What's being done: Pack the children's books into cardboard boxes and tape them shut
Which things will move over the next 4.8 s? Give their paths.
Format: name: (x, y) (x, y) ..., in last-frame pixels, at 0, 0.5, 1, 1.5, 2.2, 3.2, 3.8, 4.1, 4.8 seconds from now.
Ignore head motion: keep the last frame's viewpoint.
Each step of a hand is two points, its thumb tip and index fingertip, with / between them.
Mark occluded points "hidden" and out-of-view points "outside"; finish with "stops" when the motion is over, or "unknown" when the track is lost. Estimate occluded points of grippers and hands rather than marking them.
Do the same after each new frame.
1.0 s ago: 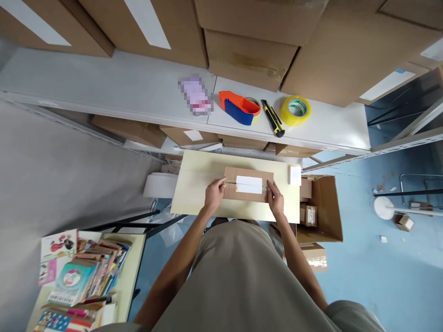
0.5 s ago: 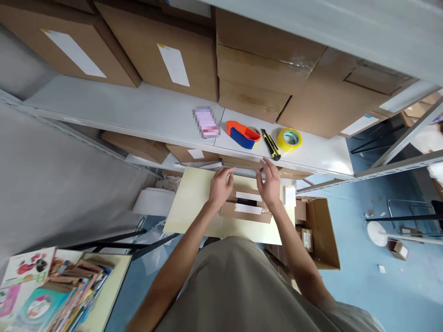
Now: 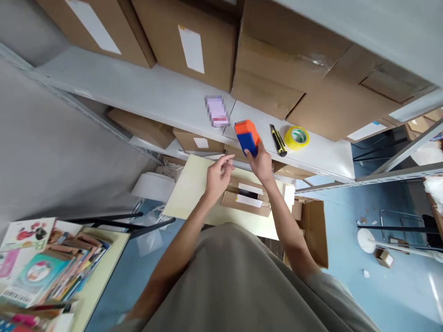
orange and blue tape dispenser: (248, 138) (243, 189) (238, 200) (237, 203) (243, 211) (235, 185) (227, 182) (244, 184) (294, 202)
left hand: (231, 162)/(235, 156) (235, 202)/(232, 201) (227, 199)/(226, 182) (218, 202)/(225, 196) (215, 191)/(216, 196) (227, 191)/(223, 187) (233, 195)/(234, 187) (232, 196)/(235, 187) (228, 195)/(233, 187)
right hand: (243, 148)/(249, 146) (237, 199)/(241, 195) (237, 211)/(243, 206) (236, 216)/(241, 204) (239, 211)/(254, 218) (229, 183)/(247, 191) (217, 181)/(238, 185) (233, 184)/(252, 187) (285, 203)/(302, 208)

